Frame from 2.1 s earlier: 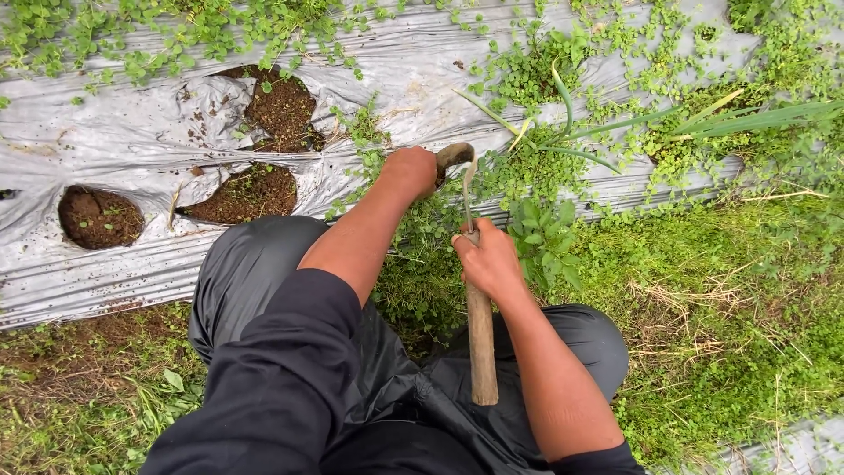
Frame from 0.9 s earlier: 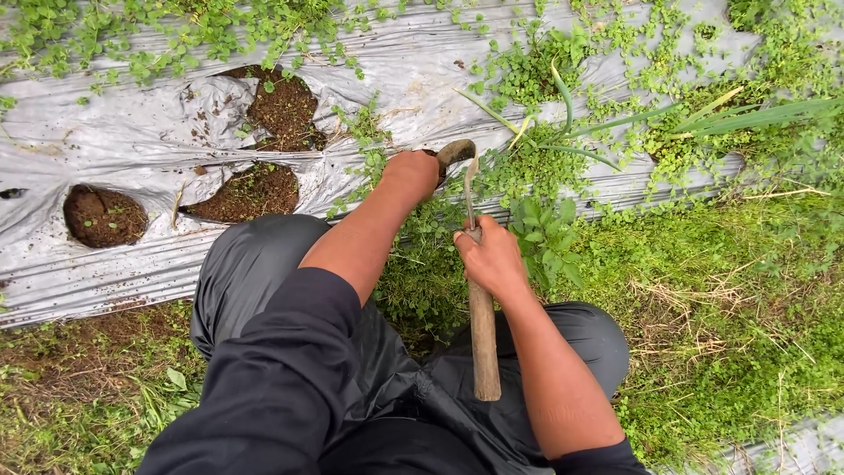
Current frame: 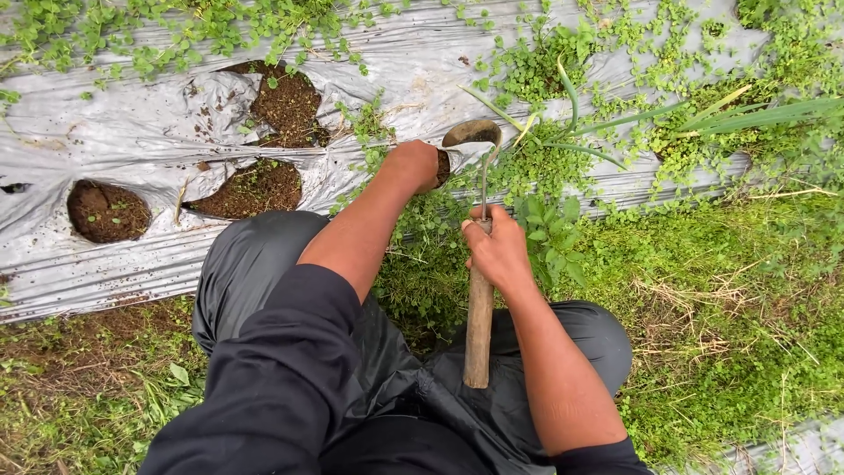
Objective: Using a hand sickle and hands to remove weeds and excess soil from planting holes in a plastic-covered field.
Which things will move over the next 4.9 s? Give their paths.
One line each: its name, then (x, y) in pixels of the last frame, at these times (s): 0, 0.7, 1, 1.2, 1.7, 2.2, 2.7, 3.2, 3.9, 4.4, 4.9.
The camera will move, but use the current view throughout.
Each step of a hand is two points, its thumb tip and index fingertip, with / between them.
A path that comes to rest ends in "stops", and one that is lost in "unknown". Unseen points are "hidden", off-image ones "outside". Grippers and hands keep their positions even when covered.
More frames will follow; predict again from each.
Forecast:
hand sickle with wooden handle: (481, 243) (482, 249) (481, 251) (481, 252) (478, 258) (481, 250) (476, 259) stops
left hand: (432, 177)/(426, 174) (410, 192)/(414, 179) (411, 196)/(429, 166) (423, 197)/(424, 186) (426, 182)/(421, 181) (427, 174)/(424, 177) (413, 179)/(414, 174) (413, 187)/(410, 181) (414, 178)/(411, 176) (408, 186)/(406, 180) (421, 165)/(412, 137)
right hand: (470, 225)/(470, 216) (465, 235)/(466, 228) (470, 238)/(470, 229) (470, 236)/(471, 229) (469, 237)/(474, 231) (461, 230)/(465, 229) (464, 240)/(464, 234) (461, 243)/(462, 241) (458, 240)/(459, 245) (458, 235)/(460, 240) (451, 240)/(460, 245)

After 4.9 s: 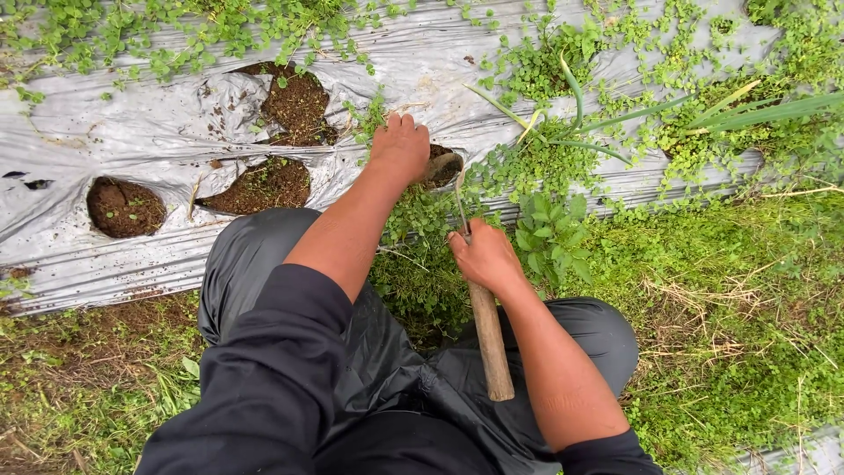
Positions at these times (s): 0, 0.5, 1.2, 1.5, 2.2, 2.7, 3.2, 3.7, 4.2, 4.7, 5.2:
hand sickle with wooden handle: (473, 257) (479, 249) (468, 243) (465, 237) (463, 242) (464, 238) (463, 247) (465, 244) stops
left hand: (426, 164)/(417, 136) (406, 178)/(408, 165) (402, 177)/(397, 187) (408, 184)/(394, 185) (410, 192)/(397, 184) (410, 194)/(402, 184) (410, 197)/(406, 185) (409, 197)/(403, 186) (409, 195)/(399, 187) (406, 181)/(399, 183) (404, 189)/(398, 183)
right hand: (455, 237)/(463, 243) (462, 225)/(469, 229) (453, 221)/(454, 222) (450, 214)/(454, 218) (447, 219)/(450, 221) (447, 217)/(453, 218) (448, 230)/(450, 232) (443, 228)/(449, 228) stops

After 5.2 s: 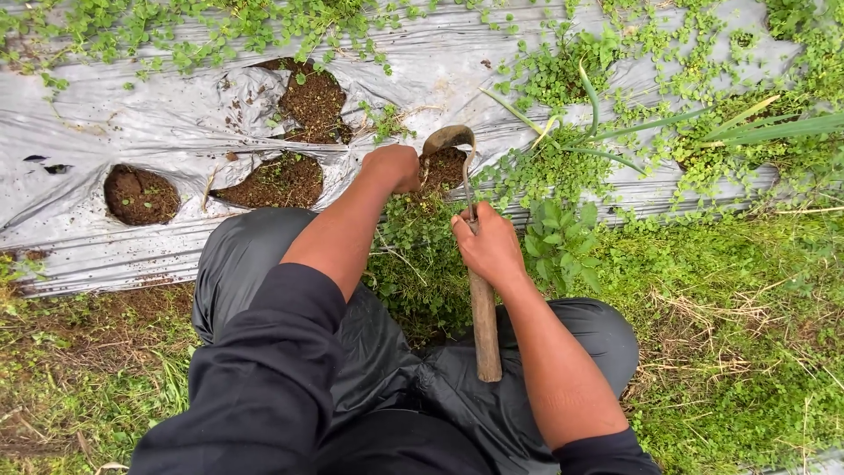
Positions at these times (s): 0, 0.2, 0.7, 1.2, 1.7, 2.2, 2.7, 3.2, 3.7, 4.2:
yellow-green spring onion bunch: (422, 174) (423, 173) hidden hidden hidden (429, 159) (419, 151) (417, 138) (400, 147) (390, 132)
left hand: (415, 187)/(409, 181) (412, 187)/(411, 178) (429, 179)/(417, 168) (421, 175)/(414, 167) (427, 175)/(418, 173) (419, 167)/(419, 166) (421, 145)/(424, 142) (419, 120)/(419, 112) (411, 92)/(407, 80) (423, 173)/(420, 178)
right hand: (459, 223)/(463, 225) (458, 223)/(462, 224) (461, 217)/(466, 219) (463, 216)/(468, 218) (467, 217)/(470, 219) (464, 215)/(469, 217) (468, 208)/(474, 210) stops

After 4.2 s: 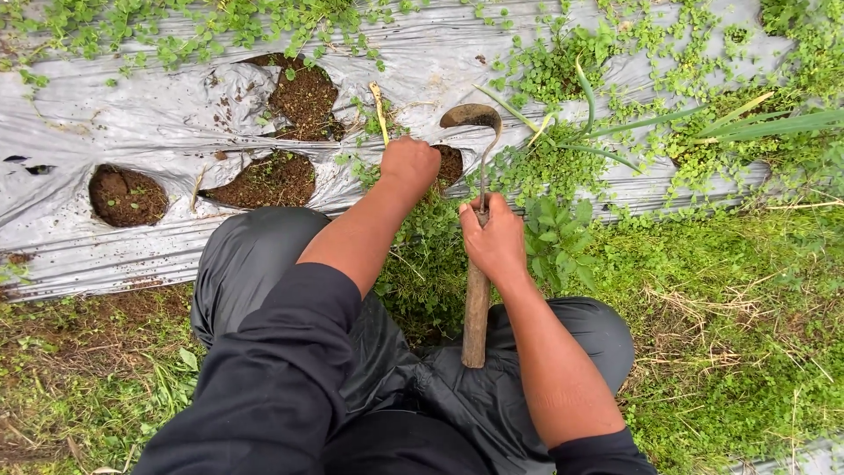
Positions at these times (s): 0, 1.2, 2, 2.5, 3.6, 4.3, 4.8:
yellow-green spring onion bunch: (384, 129) (396, 156) (380, 114) (352, 84) (293, 88) (285, 111) (285, 111)
left hand: (418, 171)/(415, 176) (425, 107)/(423, 102) (373, 124)/(370, 99) (344, 99)/(347, 88) (285, 113)/(273, 85) (459, 158)/(431, 149) (422, 184)/(415, 167)

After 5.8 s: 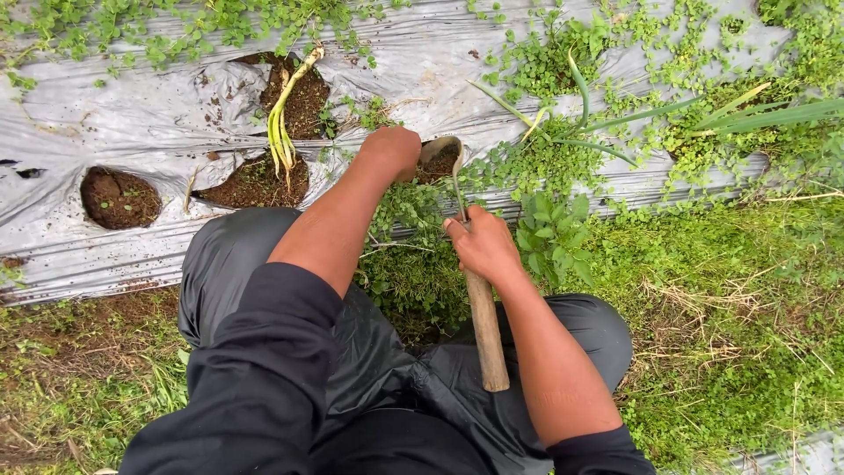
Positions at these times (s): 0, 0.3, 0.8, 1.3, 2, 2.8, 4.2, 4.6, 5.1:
small pale spring onion with bent leaf: hidden hidden hidden hidden hidden (359, 100) (286, 57) stops
left hand: (403, 171)/(406, 164) (399, 172)/(401, 165) (415, 163)/(397, 164) (412, 167)/(402, 160) (406, 161)/(407, 165) (355, 94)/(351, 65) (394, 164)/(393, 166) (401, 181)/(400, 175) (398, 182)/(397, 175)

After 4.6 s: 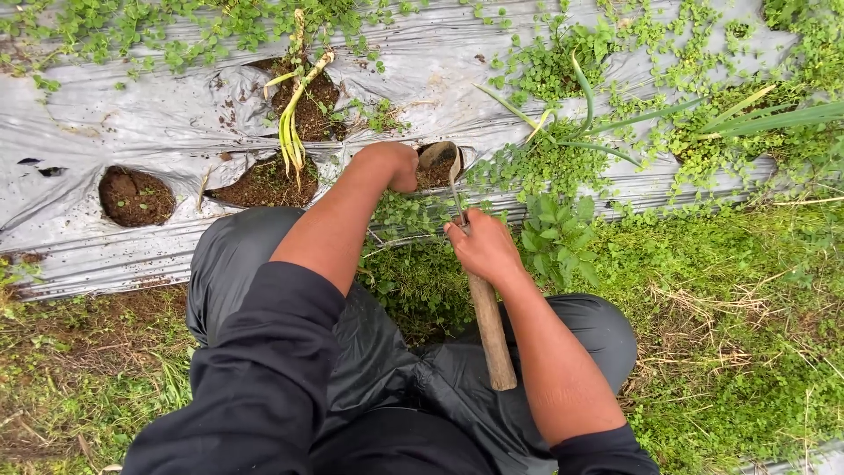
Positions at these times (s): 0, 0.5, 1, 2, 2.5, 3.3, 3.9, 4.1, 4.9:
left hand: (407, 182)/(406, 177) (403, 183)/(402, 177) (400, 187)/(400, 173) (399, 188)/(402, 172) (400, 187)/(403, 173) (426, 188)/(417, 168) (404, 171)/(401, 170) stops
right hand: (454, 228)/(460, 226) (455, 226)/(458, 227) (445, 236)/(454, 234) (451, 217)/(456, 220) (449, 225)/(453, 229) (464, 212)/(469, 215) (466, 211)/(468, 212) (459, 216)/(462, 218) (454, 222)/(456, 223)

